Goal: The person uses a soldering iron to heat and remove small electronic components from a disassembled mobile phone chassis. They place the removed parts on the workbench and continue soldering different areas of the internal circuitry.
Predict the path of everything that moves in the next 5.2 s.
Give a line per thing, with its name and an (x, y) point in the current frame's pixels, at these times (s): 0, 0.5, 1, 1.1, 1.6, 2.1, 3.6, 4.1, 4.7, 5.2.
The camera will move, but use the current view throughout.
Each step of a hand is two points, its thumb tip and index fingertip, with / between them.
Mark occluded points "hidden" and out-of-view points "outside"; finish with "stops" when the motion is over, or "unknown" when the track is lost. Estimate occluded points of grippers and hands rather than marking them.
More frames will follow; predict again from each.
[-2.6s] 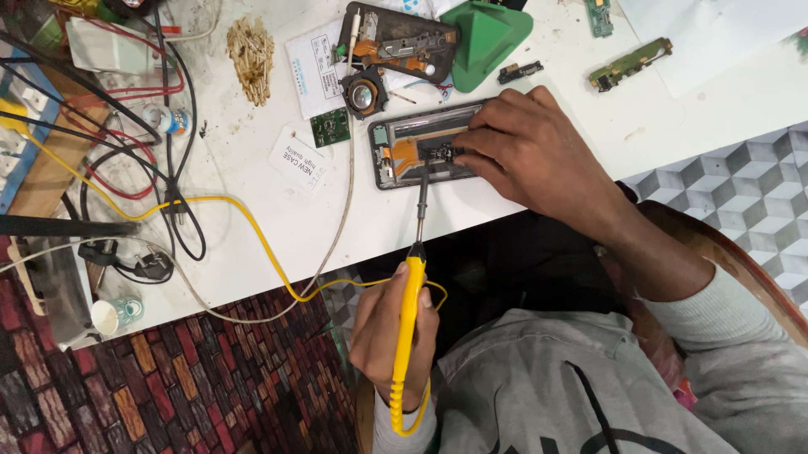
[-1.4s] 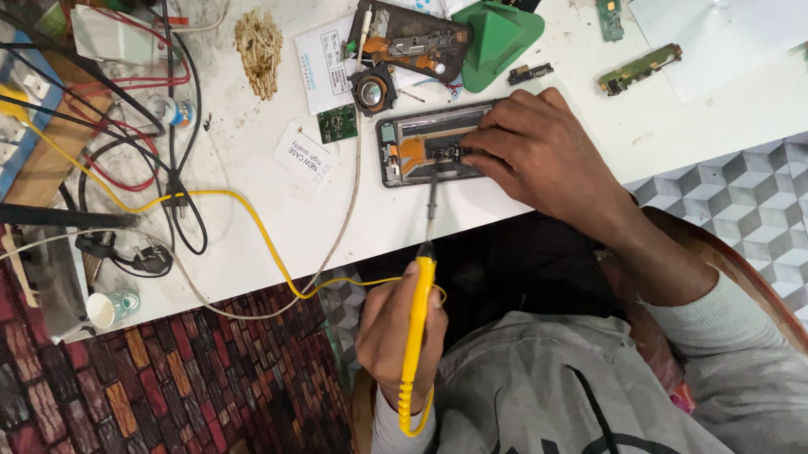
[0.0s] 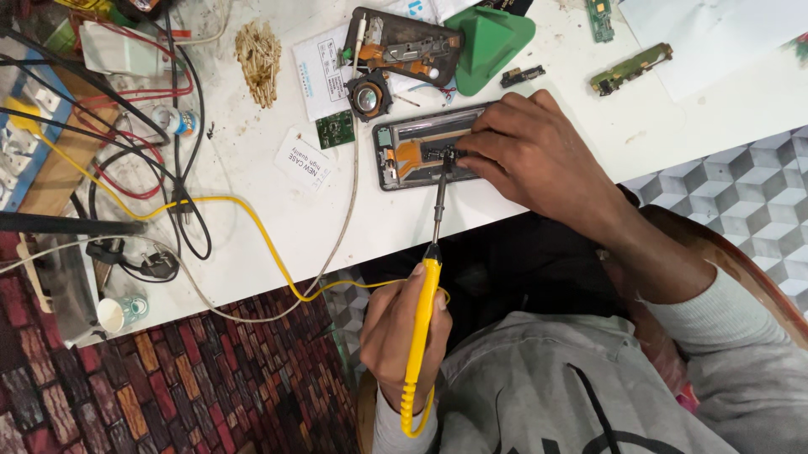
yellow soldering iron: (428, 285) (417, 288) (415, 287) (413, 287) (404, 293) (418, 290) (424, 280) (421, 278) (427, 281) (427, 281)
left hand: (434, 289)/(418, 265) (423, 289)/(406, 267) (430, 292)/(417, 280) (428, 292)/(418, 282) (423, 301)/(414, 286) (431, 301)/(406, 286) (437, 288)/(417, 273) stops

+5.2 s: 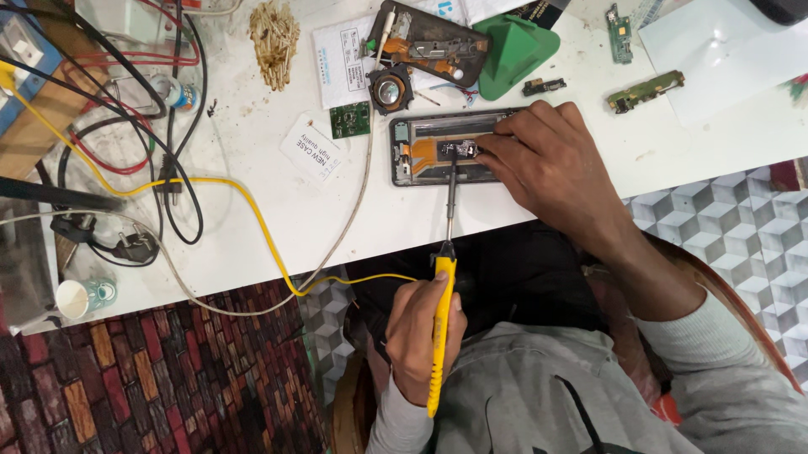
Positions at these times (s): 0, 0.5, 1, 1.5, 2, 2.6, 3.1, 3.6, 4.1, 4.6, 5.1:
yellow soldering iron: (444, 281) (440, 282) (450, 280) (450, 279) (458, 264) (442, 231) (425, 229) (402, 293) (417, 307) stops
small black circuit board: (461, 149) (461, 150) (462, 148) (464, 150) (476, 140) (488, 141) (484, 139) (479, 166) (458, 173) (450, 174) (448, 175)
left hand: (454, 290)/(440, 273) (449, 292)/(434, 274) (459, 289)/(444, 273) (457, 287)/(445, 269) (461, 277)/(452, 257) (446, 237)/(441, 221) (441, 230)/(436, 213) (404, 309)/(390, 291) (417, 321)/(407, 305) (423, 318)/(414, 301) (425, 314)/(415, 296)
right hand: (482, 164)/(481, 141) (484, 164)/(483, 141) (483, 164)/(480, 139) (484, 164)/(484, 139) (504, 157)/(498, 141) (513, 156)/(511, 132) (502, 157)/(503, 132) (504, 184)/(501, 165) (481, 190)/(478, 168) (473, 191)/(471, 172) (473, 193)/(467, 177)

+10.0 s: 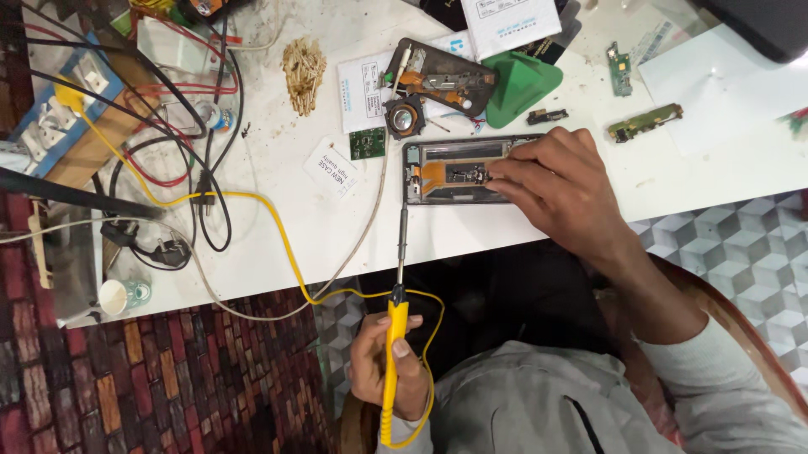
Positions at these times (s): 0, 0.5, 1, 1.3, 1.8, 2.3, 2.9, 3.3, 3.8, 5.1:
yellow soldering iron: (396, 318) (392, 319) (391, 314) (391, 313) (391, 312) (390, 316) (397, 317) (420, 299) (434, 294) (395, 302)
small black circuit board: (470, 174) (500, 187) (550, 167) (547, 169) (541, 175) (487, 157) (492, 144) (500, 140) (500, 142) (499, 154)
left hand: (397, 334)/(383, 315) (392, 336)/(377, 317) (390, 335)/(373, 317) (390, 333)/(375, 316) (388, 330)/(374, 313) (391, 333)/(376, 314) (400, 332)/(384, 313) (428, 312)/(416, 293) (442, 308)/(435, 292) (399, 317)/(382, 294)
right hand: (491, 191)/(494, 168) (516, 201)/(512, 184) (568, 183)/(538, 195) (566, 183)/(536, 196) (559, 192)/(530, 198) (509, 175)/(510, 149) (513, 159)/(512, 136) (521, 160)/(522, 135) (521, 160)/(524, 135) (519, 170)/(520, 144)

